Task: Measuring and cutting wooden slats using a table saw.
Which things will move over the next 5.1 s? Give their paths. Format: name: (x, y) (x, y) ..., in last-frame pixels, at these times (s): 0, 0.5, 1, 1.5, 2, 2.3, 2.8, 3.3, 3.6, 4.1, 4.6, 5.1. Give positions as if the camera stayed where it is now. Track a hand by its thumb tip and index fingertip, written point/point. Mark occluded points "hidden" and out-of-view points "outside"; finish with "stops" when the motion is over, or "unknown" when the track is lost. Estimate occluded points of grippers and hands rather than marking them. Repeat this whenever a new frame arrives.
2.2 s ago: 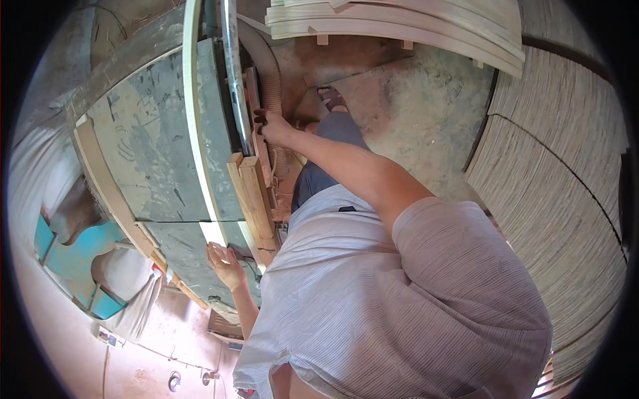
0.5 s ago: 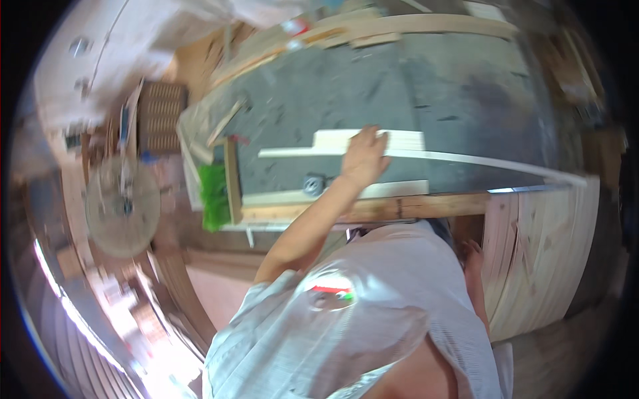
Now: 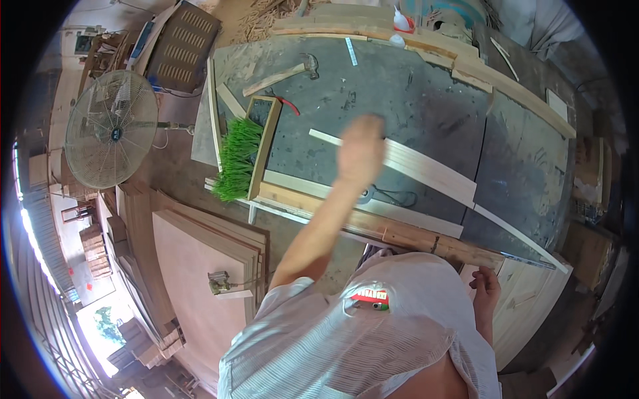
green-bristled wooden brush: (246, 155) (239, 155) (220, 159) (232, 153) stops
small angled wooden block: hidden hidden hidden hidden (240, 95) (337, 98) (375, 142) (373, 143) (374, 141) (372, 125) (372, 138) (374, 142)
left hand: (378, 144)/(374, 122) (268, 127)/(264, 122) (256, 127)/(245, 118) (268, 76)/(260, 72) (244, 69)/(237, 71) (335, 108)/(335, 90) (372, 149)/(379, 132) (372, 141)/(374, 132) (374, 142)/(374, 133) (371, 133)/(373, 123) (372, 145)/(371, 129) (373, 144)/(381, 131)
right hand: (479, 275)/(478, 269) (476, 252)/(473, 245) (458, 242)/(458, 234) (422, 193)/(425, 169) (423, 186)/(422, 169) stops

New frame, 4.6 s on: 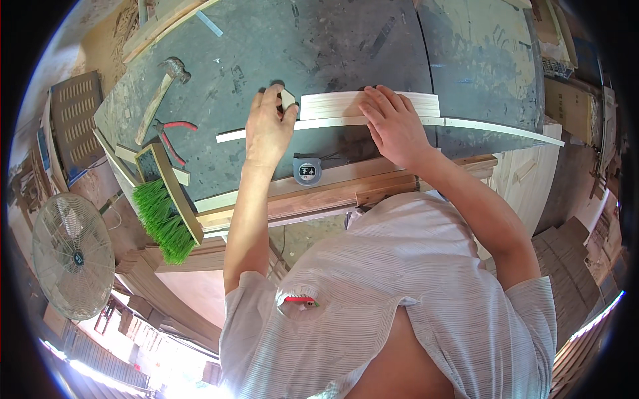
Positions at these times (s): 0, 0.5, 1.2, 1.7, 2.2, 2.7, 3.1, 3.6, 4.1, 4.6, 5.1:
left hand: (292, 108)/(282, 90) (292, 106)/(294, 86) (292, 109)/(296, 93) (291, 105)/(291, 83) (284, 108)/(280, 96) (292, 111)/(284, 108) (293, 114)/(287, 93) (298, 117)/(288, 95) (295, 114)/(283, 94) (352, 130)/(354, 99) (360, 121)/(358, 93)
right hand: (372, 122)/(364, 104) (372, 122)/(364, 104) (375, 122)/(365, 103) (375, 122)/(366, 103) (376, 123)/(366, 104) (374, 123)/(365, 105) (376, 126)/(366, 106) (375, 127)/(365, 107) (374, 127)/(366, 107) (369, 124)/(359, 101) (427, 145)/(423, 135)

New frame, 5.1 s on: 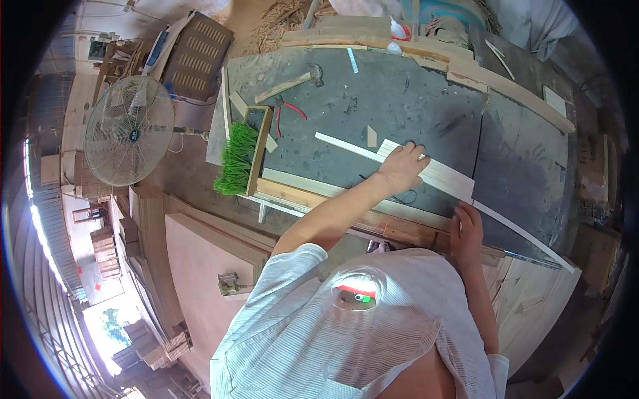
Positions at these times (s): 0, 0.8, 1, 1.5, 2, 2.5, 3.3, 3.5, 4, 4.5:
sliding saw table with wooden fence: (379, 122) (396, 122) (398, 122) (400, 123) (397, 125) stops
right hand: (457, 219)/(458, 210) (472, 232)/(474, 227) stops

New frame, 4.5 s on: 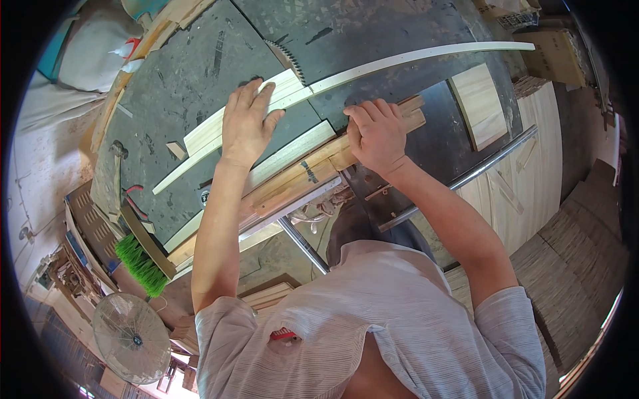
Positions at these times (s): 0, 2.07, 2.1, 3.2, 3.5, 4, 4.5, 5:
small angled wooden block: (177, 151) (177, 151) (177, 151) (184, 142) (188, 141) (186, 146) (181, 150) (181, 150)
left hand: (280, 111)/(271, 84) (282, 111)/(275, 85) (281, 111)/(274, 85) (185, 143)/(174, 138) (190, 139)/(181, 131) (191, 146)/(184, 135) (262, 134)/(251, 101) (267, 123)/(264, 99)
right hand: (354, 121)/(349, 112) (349, 118)/(346, 110) (350, 117)/(347, 110) (266, 147)/(252, 127) (251, 143)/(235, 125) (251, 146)/(232, 128) (297, 148)/(287, 134) (339, 140)/(336, 130)

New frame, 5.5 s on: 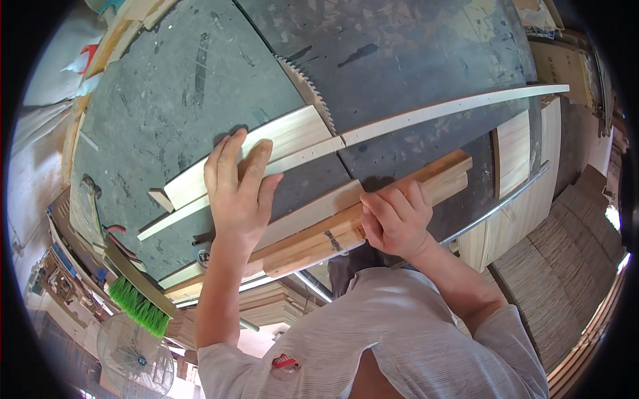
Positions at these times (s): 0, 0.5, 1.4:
left hand: (271, 175)/(267, 144) (289, 173)/(270, 145) (306, 171)/(289, 135)
right hand: (369, 210)/(366, 195) (373, 218)/(368, 203) (389, 201)/(381, 190)

